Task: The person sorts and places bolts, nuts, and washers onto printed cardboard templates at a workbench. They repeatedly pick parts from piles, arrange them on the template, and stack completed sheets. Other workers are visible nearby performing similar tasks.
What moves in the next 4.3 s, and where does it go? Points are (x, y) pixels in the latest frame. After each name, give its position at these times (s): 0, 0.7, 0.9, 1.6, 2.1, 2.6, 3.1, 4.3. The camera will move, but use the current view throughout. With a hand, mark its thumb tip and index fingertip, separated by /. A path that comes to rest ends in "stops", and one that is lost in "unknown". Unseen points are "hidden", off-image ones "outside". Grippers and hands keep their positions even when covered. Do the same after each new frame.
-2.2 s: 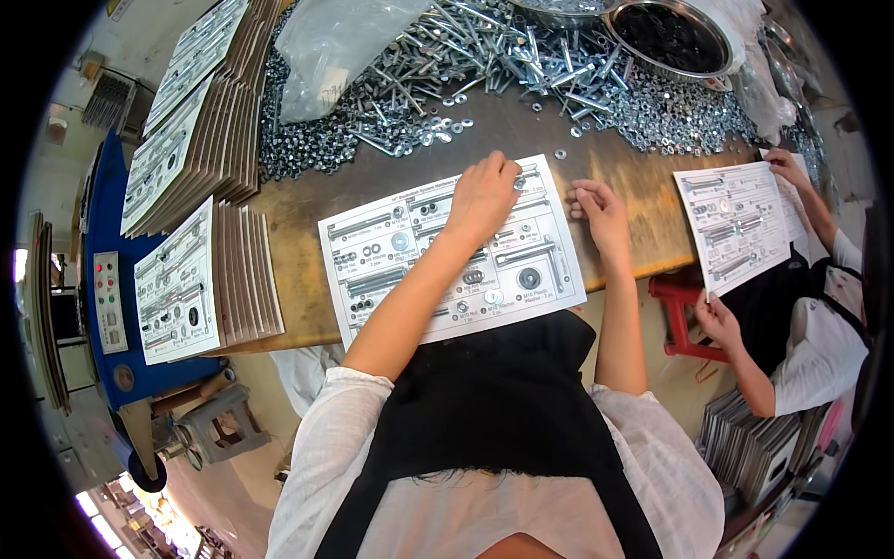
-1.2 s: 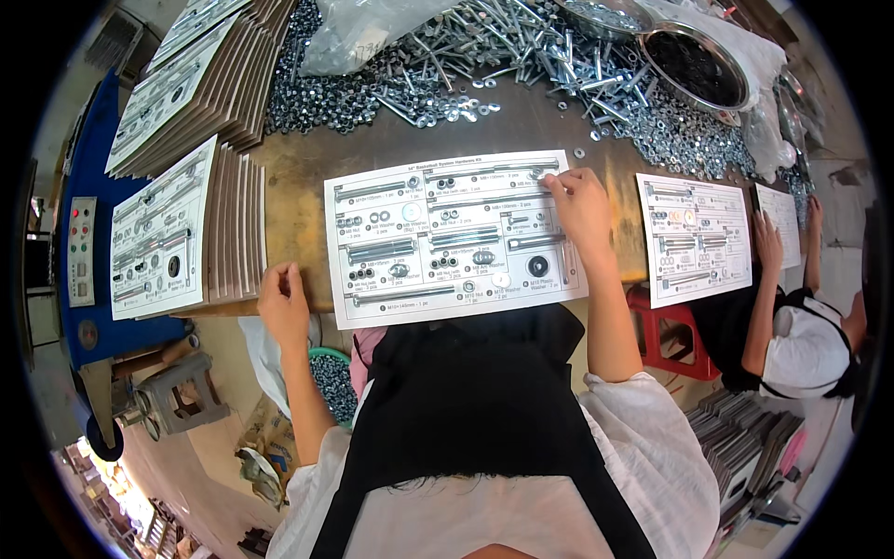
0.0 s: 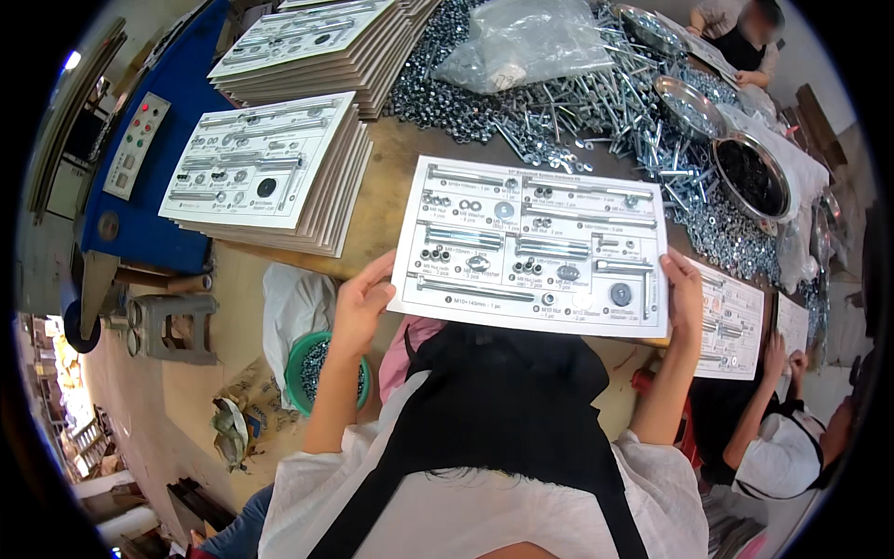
printed cardboard template with hardware: (531, 247) (320, 135) (270, 142) (257, 159) (243, 156) stops
printed cardboard template with hardware: (726, 324) (726, 324) (726, 324) (726, 324) (726, 324) (704, 315) (688, 320) (529, 268)
left hand: (392, 291)/(398, 253) (197, 188)/(207, 155) (170, 186)/(180, 156) (166, 201)/(176, 178) (127, 209)/(125, 194) (560, 272)/(579, 275) (627, 352)/(616, 362) (415, 245)/(410, 262)
right hand: (664, 256)/(656, 244) (471, 106)/(462, 101) (372, 123)/(370, 118) (326, 145)/(329, 141) (653, 211)/(650, 195) (709, 360)/(713, 359) (685, 369)/(692, 367) (559, 323)/(545, 316)

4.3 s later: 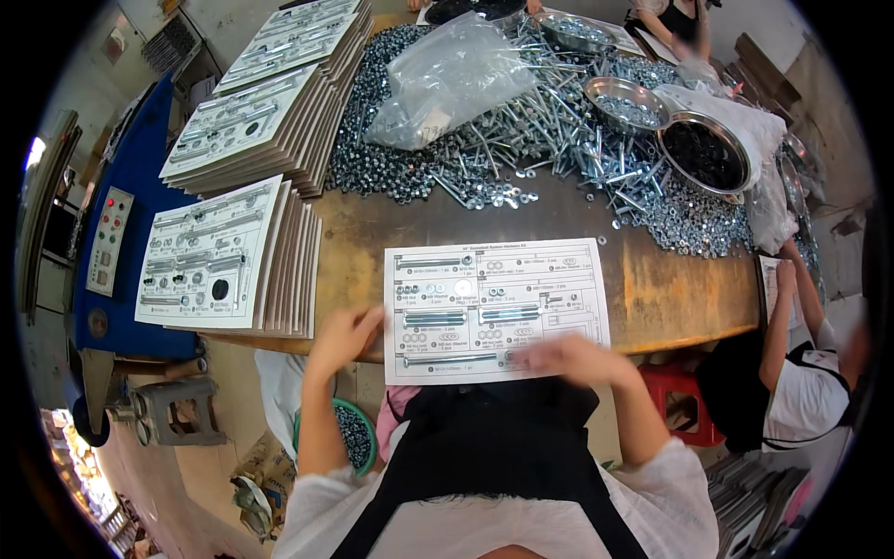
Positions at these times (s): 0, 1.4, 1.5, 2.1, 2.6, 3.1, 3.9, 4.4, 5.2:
long silver bolt: hidden hidden hidden hidden hidden (490, 229) (539, 251) stops
short thick silver bolt: hidden hidden hidden hidden hidden hidden hidden (625, 198) (577, 314)
left hand: (379, 313)/(379, 329) (522, 285)/(525, 277) (519, 284)/(523, 279) (520, 285)/(523, 276) (442, 194)/(439, 189) (481, 237)/(482, 225) (506, 259)/(515, 253) (515, 262)/(520, 250) (574, 319)/(564, 319)
right hand: (533, 360)/(519, 355) (580, 280)/(575, 272) (578, 282)/(573, 274) (577, 282)/(569, 271) (491, 178)/(485, 168) (533, 187)/(538, 178) (575, 257)/(571, 250) (633, 207)/(639, 200) (582, 331)/(585, 320)

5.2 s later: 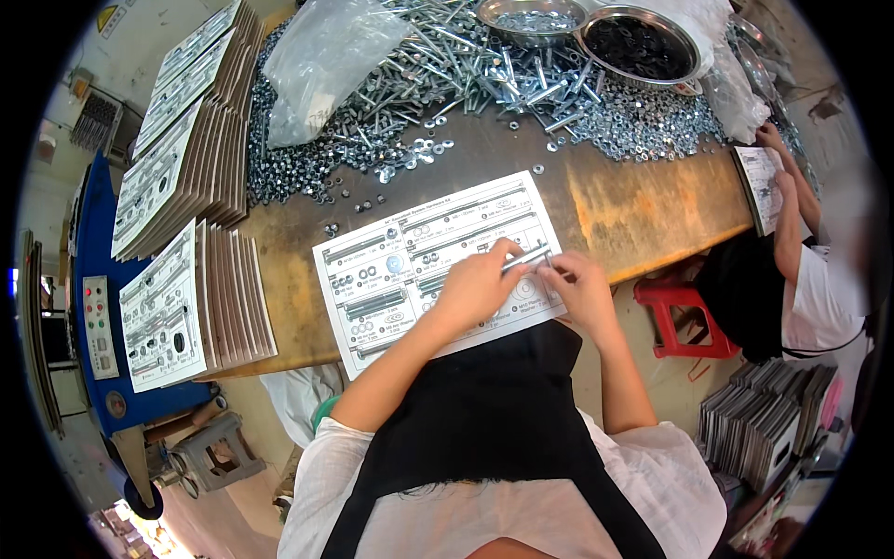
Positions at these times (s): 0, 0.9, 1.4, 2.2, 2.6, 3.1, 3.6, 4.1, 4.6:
black plastic washer: hidden hidden (634, 46) (520, 288) (518, 291) hidden hidden hidden hidden
small bunch of steel nuts: hidden hidden hidden hidden hidden (379, 193) (366, 203) (381, 205) (418, 231)
left hand: (519, 267)/(510, 269) (460, 264)/(467, 255) (409, 284)/(414, 277) (432, 275)/(440, 264) (400, 294)/(408, 289) (328, 202)/(330, 198) (354, 212)/(354, 208) (362, 211)/(357, 204) (364, 213)/(359, 210)
right hand: (534, 277)/(536, 263) (638, 71)/(646, 68) (630, 51)/(629, 46) (528, 281)/(524, 272) (527, 284)/(528, 277) (385, 198)/(384, 189) (371, 204)/(378, 194) (382, 215)/(383, 200) (433, 236)/(430, 225)

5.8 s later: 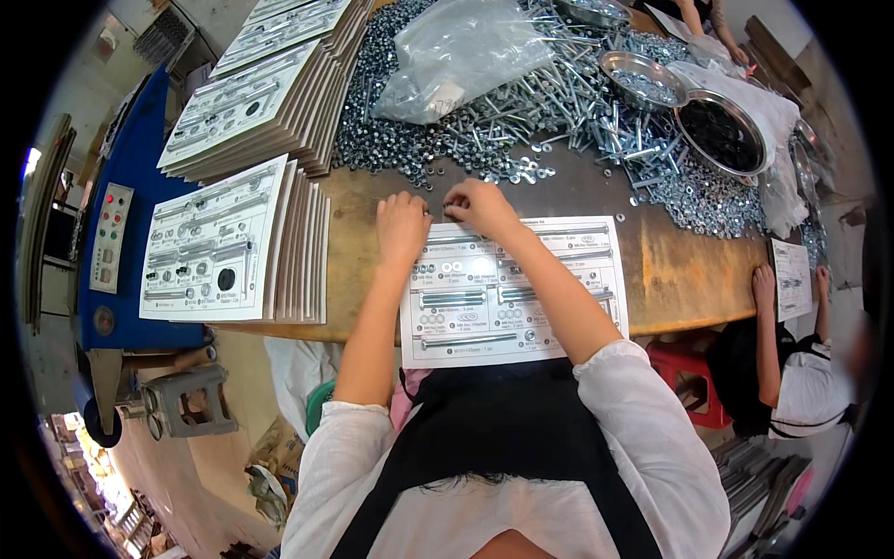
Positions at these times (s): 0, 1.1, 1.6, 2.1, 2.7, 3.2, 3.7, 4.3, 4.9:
small bunch of steel nuts: (450, 208) (510, 313) stops
small bunch of steel nuts: hidden hidden (425, 210) (431, 280) (433, 314) hidden hidden (443, 316) hidden
small stack of silver washers: hidden hidden hidden hidden hidden (513, 175) (515, 215) (525, 254) (523, 257)
left hand: (429, 213)/(423, 205) (415, 211)/(413, 202) (410, 220)/(412, 210) (417, 287)/(417, 275) (435, 322)/(430, 310) (500, 182)/(488, 172) (509, 214)/(511, 203) (515, 259)/(517, 247) (519, 269)/(521, 245)
right hand: (453, 210)/(451, 199) (469, 225)/(464, 218) (442, 204)/(440, 198) (455, 286)/(453, 271) (458, 310)/(453, 293) (528, 177)/(523, 172) (524, 220)/(517, 212) (529, 258)/(534, 238) (529, 259)/(532, 249)

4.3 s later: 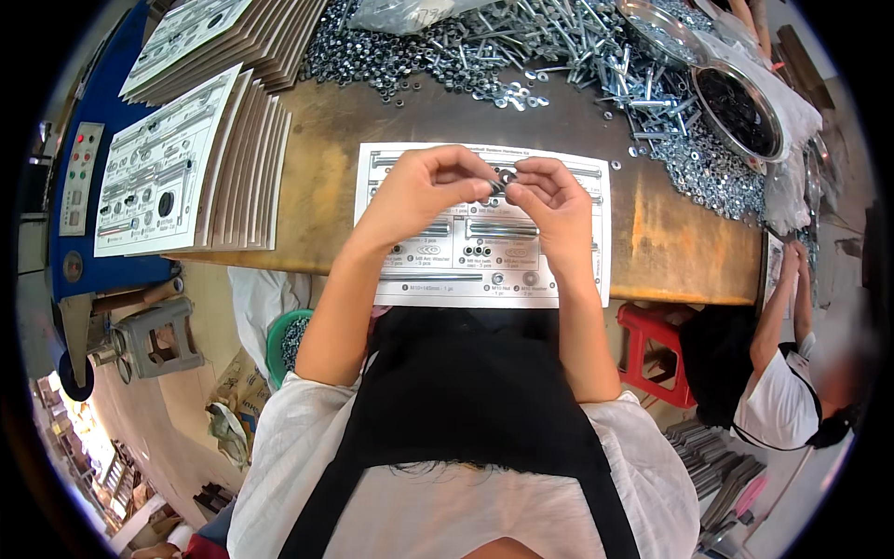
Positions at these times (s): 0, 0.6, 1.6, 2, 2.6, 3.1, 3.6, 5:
small stack of silver washers: (500, 184) (497, 188) (516, 253) stops
small stack of silver washers: hidden hidden hidden (501, 126) (497, 117) (492, 122) (497, 125) (469, 202)
left hand: (487, 188)/(491, 175) (491, 201)/(497, 174) (511, 124)/(505, 117) (491, 129)/(484, 118) (488, 121)/(486, 118) (487, 118)/(483, 113) (491, 142)/(486, 129) (463, 216)/(467, 192)
right hand: (505, 190)/(513, 168) (505, 191)/(509, 181) (539, 123)/(538, 111) (518, 130)/(522, 122) (513, 119)/(513, 116) (504, 130)/(504, 123) (512, 127)/(506, 123) (493, 187)/(473, 182)

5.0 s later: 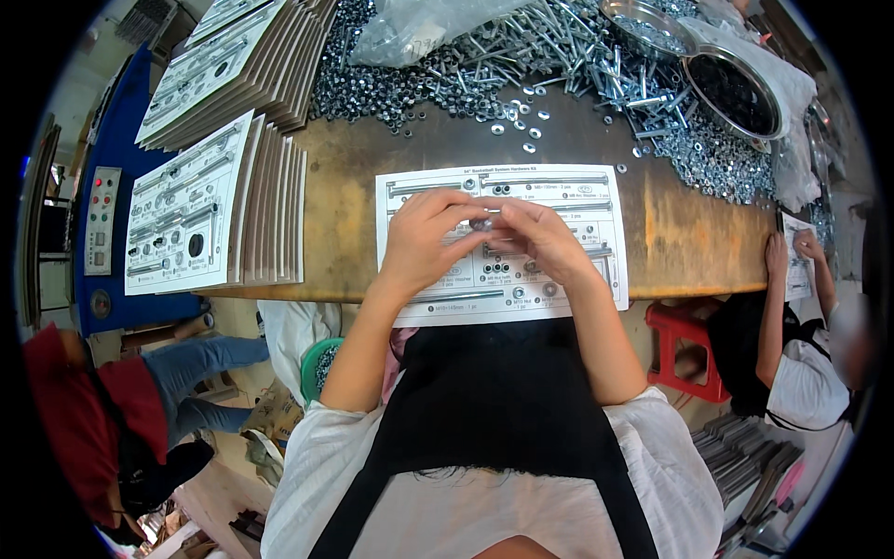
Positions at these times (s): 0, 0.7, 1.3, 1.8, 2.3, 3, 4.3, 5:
printed cardboard template with hardware: (503, 245) (503, 245) (503, 245) (503, 245) (503, 245) (503, 245) (497, 238) (282, 157)
long silver bolt: (570, 207) (570, 207) (570, 207) (570, 207) (570, 207) (570, 207) (570, 207) (316, 66)
long silver bolt: (550, 177) (550, 177) (550, 177) (550, 177) (550, 177) (550, 177) (550, 177) (324, 29)
short thick silver bolt: (599, 253) (599, 253) (599, 253) (599, 253) (599, 253) (599, 253) (599, 253) (380, 103)
black plastic washer: (584, 278) (584, 278) (584, 278) (584, 278) (584, 278) (584, 278) (584, 278) (391, 145)
small bunch of steel nuts: (496, 267) (496, 267) (496, 267) (496, 267) (496, 267) (496, 267) (496, 267) (265, 161)
small stack of silver washers: (532, 267) (532, 267) (532, 267) (532, 267) (532, 267) (532, 267) (532, 267) (307, 147)
small stack of silver washers: (482, 224) (447, 272) (449, 271) (449, 271) (449, 271) (449, 271) (449, 271) hidden
small stack of silver washers: hidden hidden (520, 148) (522, 155) (532, 181) (579, 182) hidden hidden
left hand: (478, 237)/(479, 214) (452, 280)/(452, 263) (500, 135)/(495, 129) (513, 160)/(516, 147) (529, 195)/(539, 176) (580, 197)/(577, 181) (385, 307)/(384, 269) (168, 260)/(168, 217)
right hand: (503, 206)/(485, 204) (555, 180)/(544, 172) (521, 154)/(527, 147) (525, 153)/(519, 145) (544, 183)/(537, 167) (635, 208)/(628, 196) (635, 211)/(625, 199) (501, 24)/(477, 23)

